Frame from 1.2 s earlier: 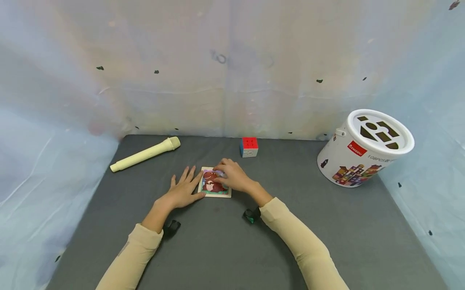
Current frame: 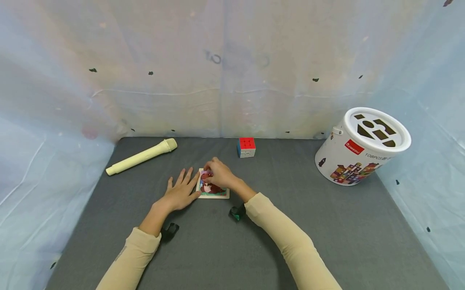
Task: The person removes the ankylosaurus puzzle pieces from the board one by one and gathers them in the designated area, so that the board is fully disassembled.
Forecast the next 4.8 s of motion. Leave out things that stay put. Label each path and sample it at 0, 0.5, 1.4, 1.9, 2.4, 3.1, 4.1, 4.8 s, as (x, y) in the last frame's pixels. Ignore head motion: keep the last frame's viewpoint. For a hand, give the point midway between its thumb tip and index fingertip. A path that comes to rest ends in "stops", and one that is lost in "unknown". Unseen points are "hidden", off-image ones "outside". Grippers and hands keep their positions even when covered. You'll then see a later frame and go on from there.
pink and brown corner puzzle piece: (205, 175) (205, 174) (213, 168) (231, 167) (236, 170) stops
right hand: (200, 176) (201, 174) (208, 165) (227, 164) (233, 167) (233, 169) stops

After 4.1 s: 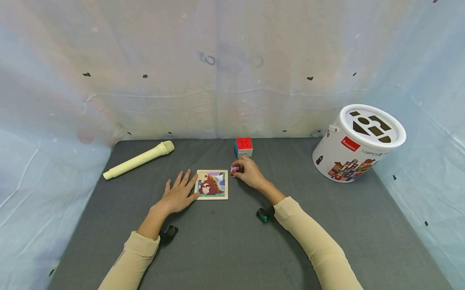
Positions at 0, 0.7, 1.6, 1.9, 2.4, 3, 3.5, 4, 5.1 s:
right hand: (229, 171) (228, 171) (228, 172) (228, 172) (226, 171) (209, 173) (202, 176) (202, 180) (202, 180)

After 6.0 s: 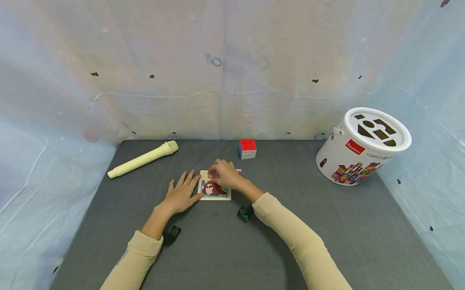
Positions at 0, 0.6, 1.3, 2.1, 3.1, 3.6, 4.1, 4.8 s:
right hand: (205, 178) (205, 178) (205, 178) (208, 175) (211, 170) (213, 171) (211, 174) (214, 169)

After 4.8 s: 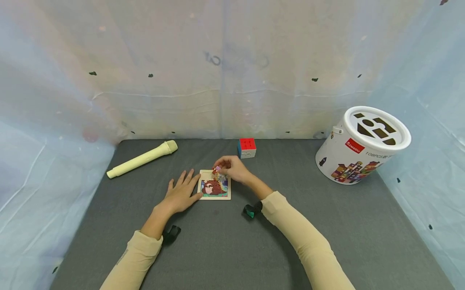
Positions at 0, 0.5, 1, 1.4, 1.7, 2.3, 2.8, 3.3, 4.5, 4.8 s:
purple and brown edge puzzle piece: (217, 170) (245, 168) (251, 170) stops
right hand: (214, 169) (240, 167) (246, 169) (246, 171) (246, 172) (246, 171) (245, 171) (245, 171) (223, 174) (218, 178)

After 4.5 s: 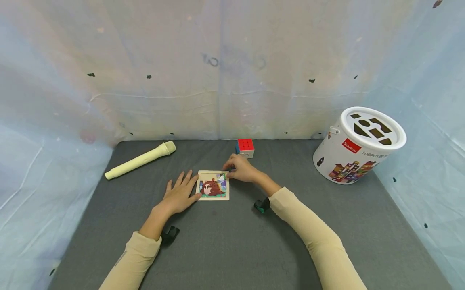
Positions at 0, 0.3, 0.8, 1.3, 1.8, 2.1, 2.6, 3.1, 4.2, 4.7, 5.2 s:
purple and white corner puzzle piece: (222, 177) (221, 177) (221, 178) (220, 178) (220, 177) (220, 176) (221, 172) (236, 168) (260, 171) stops
right hand: (221, 174) (216, 178) (216, 179) (215, 179) (215, 179) (214, 178) (215, 174) (230, 168) (255, 168) stops

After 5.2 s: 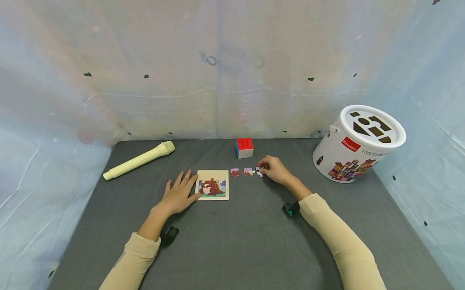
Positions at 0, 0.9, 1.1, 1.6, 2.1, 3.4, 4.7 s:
right hand: (255, 170) (256, 170) (256, 171) (256, 171) (256, 171) (229, 168) (201, 184)

